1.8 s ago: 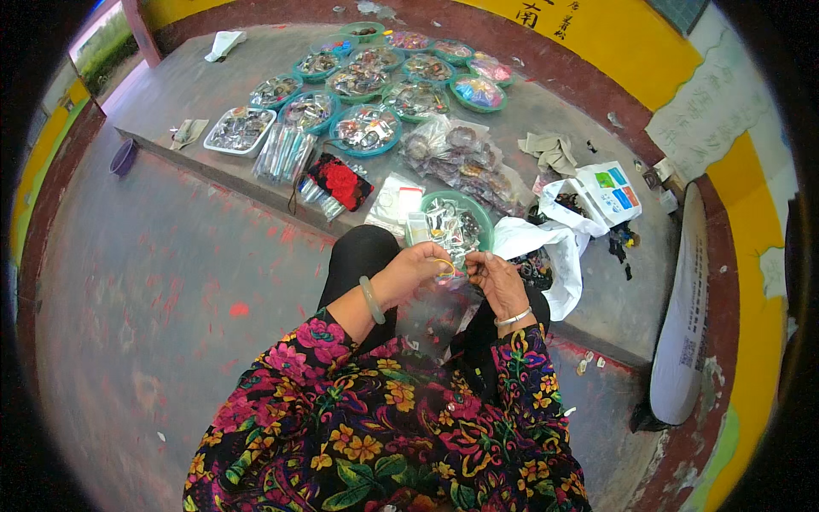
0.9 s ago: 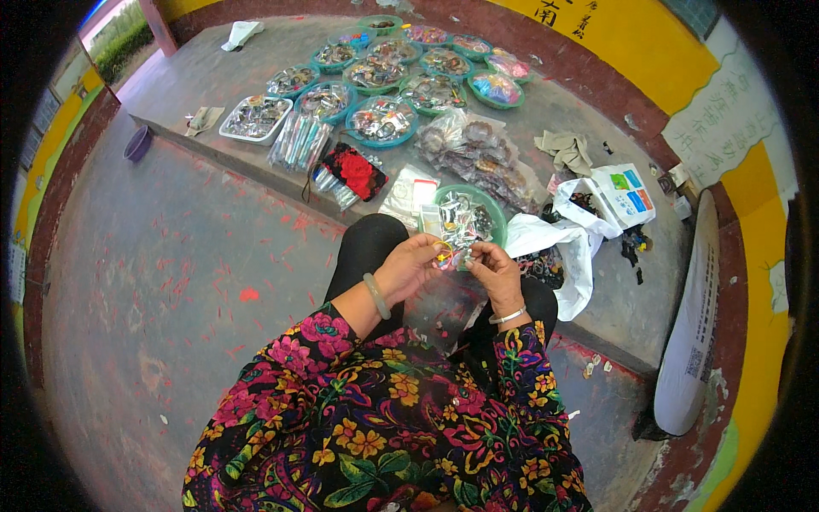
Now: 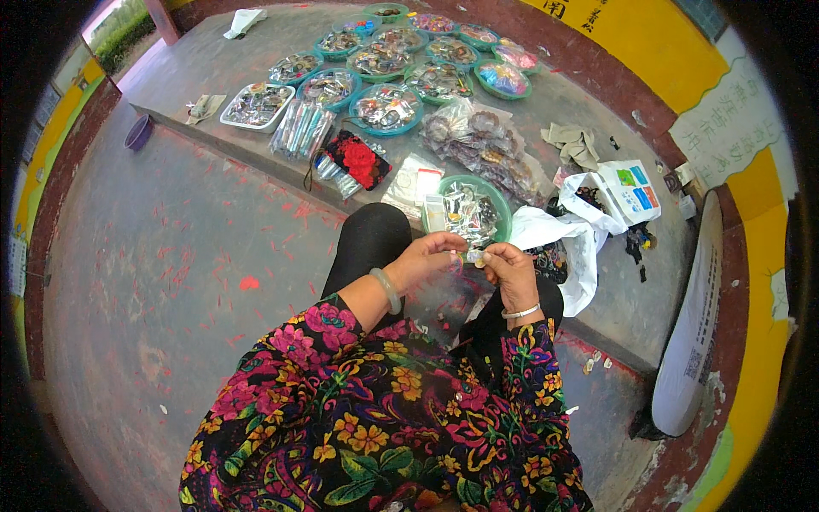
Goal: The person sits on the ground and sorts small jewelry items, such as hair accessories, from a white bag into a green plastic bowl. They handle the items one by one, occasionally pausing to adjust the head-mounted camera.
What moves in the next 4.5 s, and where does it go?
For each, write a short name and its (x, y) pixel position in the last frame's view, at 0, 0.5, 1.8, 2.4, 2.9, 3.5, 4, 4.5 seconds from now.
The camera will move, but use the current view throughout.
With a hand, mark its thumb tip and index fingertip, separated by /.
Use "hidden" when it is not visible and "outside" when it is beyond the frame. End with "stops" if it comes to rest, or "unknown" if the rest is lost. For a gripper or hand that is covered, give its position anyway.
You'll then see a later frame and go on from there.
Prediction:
dark beaded hair tie with tag: (470, 257) (466, 272) (475, 272) (467, 265) (458, 270) (457, 266) (571, 284) hidden
left hand: (456, 257)/(463, 244) (463, 270)/(473, 272) (466, 275)/(472, 265) (460, 268)/(463, 259) (467, 271)/(474, 263) (464, 289)/(474, 252) (457, 275)/(462, 268) (455, 286)/(458, 283)
right hand: (486, 255)/(484, 254) (490, 251)/(488, 252) (497, 250)/(480, 249) (484, 266)/(480, 262) (464, 268)/(462, 266) (466, 273)/(465, 271) (579, 279)/(578, 277) (536, 272)/(537, 270)

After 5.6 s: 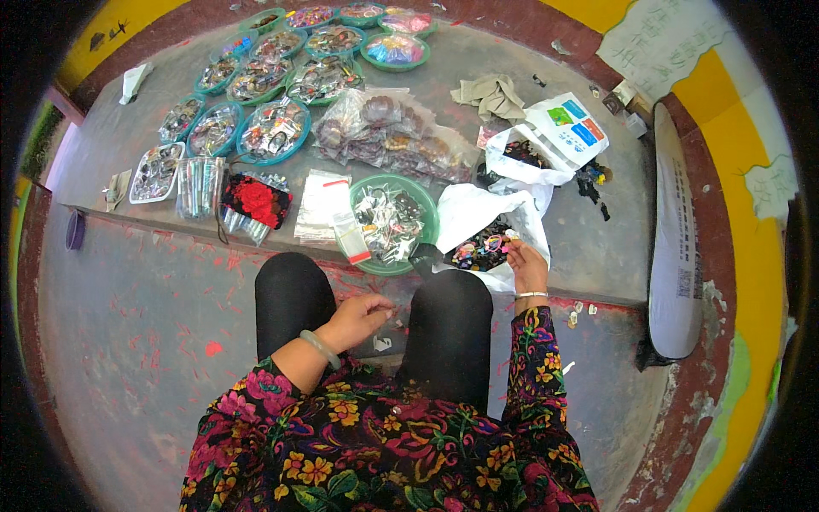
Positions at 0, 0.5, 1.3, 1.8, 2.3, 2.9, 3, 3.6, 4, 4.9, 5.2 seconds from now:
pink and yellow hair ties with tag: (504, 243) (451, 268) (393, 299) (385, 299) (393, 293) (395, 300) stops
left hand: (388, 315)/(391, 309) (387, 292)/(393, 278) (380, 292)/(386, 288) (385, 290)/(384, 290) (384, 293)/(382, 277) (379, 303)/(392, 281) (382, 295)/(391, 283) (383, 294)/(385, 272) (385, 302)/(387, 272) (386, 301)/(388, 287) (390, 299)/(390, 295)
right hand: (524, 244)/(516, 241) (493, 254)/(479, 255) (412, 277)/(401, 277) (393, 294)/(394, 284) (404, 287)/(404, 287) stops

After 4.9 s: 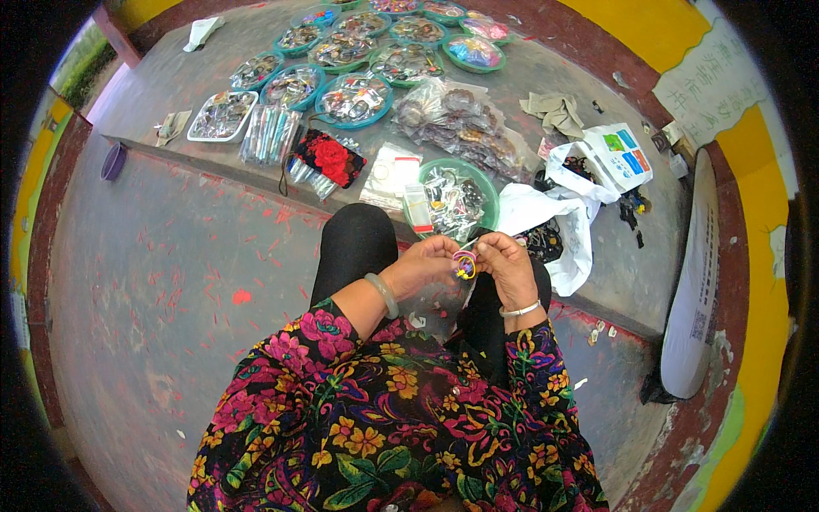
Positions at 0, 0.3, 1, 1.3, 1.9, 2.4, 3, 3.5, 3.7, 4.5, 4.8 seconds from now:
pink and yellow hair ties with tag: (465, 264) (460, 266) (452, 264) (456, 267) (566, 263) hidden hidden hidden hidden hidden hidden
left hand: (457, 263)/(458, 252) (460, 263)/(458, 260) (453, 262)/(447, 256) (449, 264)/(447, 259) (444, 261)/(445, 263) (444, 266)/(444, 269) stops
right hand: (482, 245)/(478, 246) (477, 248)/(473, 249) (457, 267)/(459, 256) (463, 268)/(465, 258) (570, 259)/(574, 256) (547, 249)/(545, 243) (545, 252)/(550, 245) (542, 253)/(547, 244) (541, 249)/(543, 242) (555, 240)/(548, 243) (544, 260)/(546, 248)

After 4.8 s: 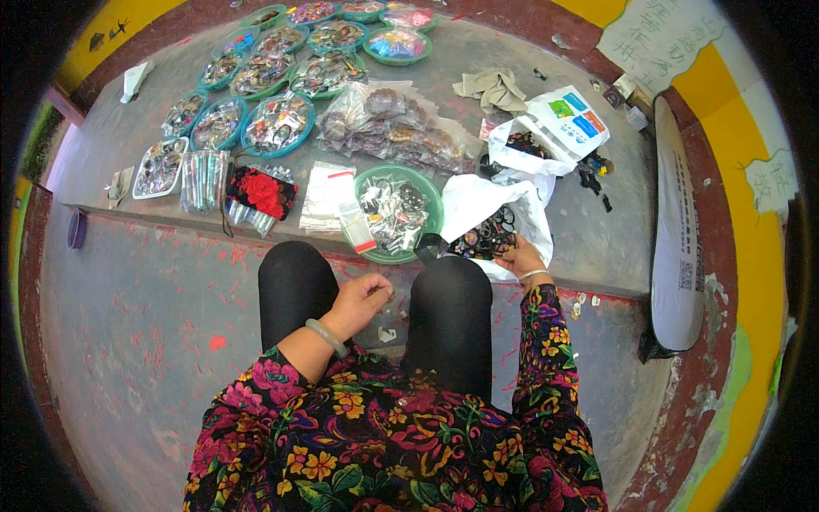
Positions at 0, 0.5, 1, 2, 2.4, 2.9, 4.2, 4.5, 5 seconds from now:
cream bow hair tie: hidden hidden hidden (432, 251) (398, 262) (450, 227) hidden hidden hidden
left hand: (389, 289)/(390, 294) (389, 290)/(389, 294) (388, 292)/(387, 296) (382, 266)/(390, 250) (382, 273)/(389, 271) (373, 270)/(380, 265) (382, 281)/(386, 290) stops
right hand: (502, 251)/(503, 237) (505, 246)/(504, 243) (476, 231)/(482, 227) (454, 251)/(450, 242) (409, 264)/(402, 250) (469, 222)/(465, 221) (484, 236)/(489, 246) (490, 235)/(488, 239) (507, 236)/(507, 235)

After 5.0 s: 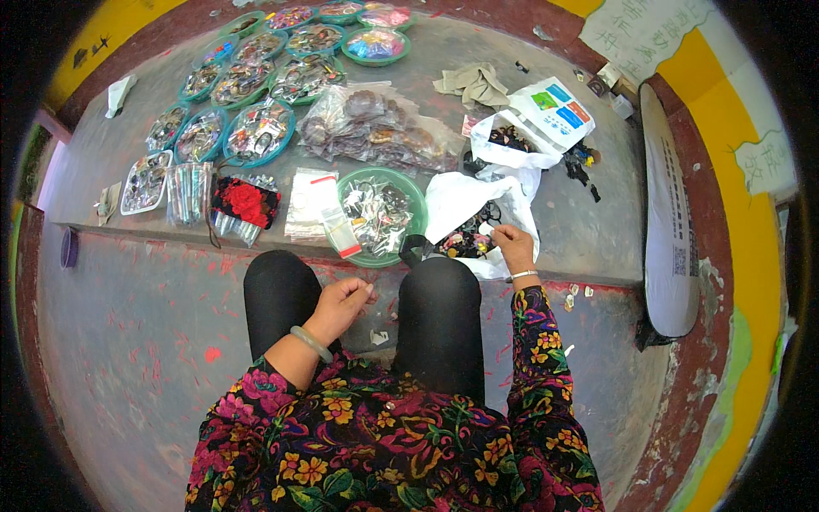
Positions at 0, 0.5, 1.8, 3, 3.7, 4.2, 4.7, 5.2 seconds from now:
right hand: (493, 232)/(493, 232) (487, 247)/(485, 244) (485, 262)/(497, 229) (492, 223)/(498, 213) (507, 240)/(504, 233) (488, 260)/(498, 255) (503, 242)/(497, 244) (534, 163)/(530, 162)

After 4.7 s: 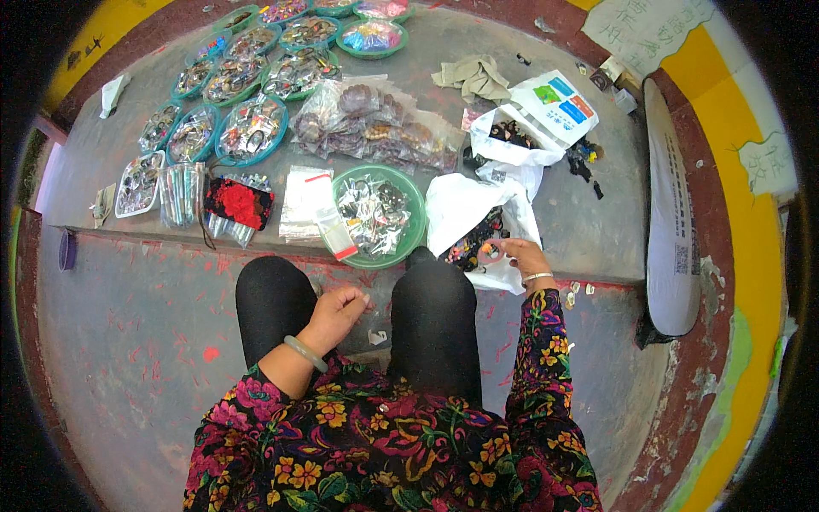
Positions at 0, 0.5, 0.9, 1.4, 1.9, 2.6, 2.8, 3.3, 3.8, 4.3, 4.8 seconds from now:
white plastic bag of hair ties: (482, 228) (482, 228) (482, 228) (482, 228) (482, 228) (482, 228) (482, 233) (493, 168) (491, 219) stops
right hand: (504, 244)/(498, 246) (537, 161)/(533, 159) (513, 222)/(506, 219) (494, 229)/(496, 209) (487, 246)/(485, 237) (508, 284)/(514, 288) (490, 274)/(484, 276) (524, 182)/(521, 177) (509, 264)/(503, 265) (445, 214)/(449, 211) (461, 271)/(462, 232)

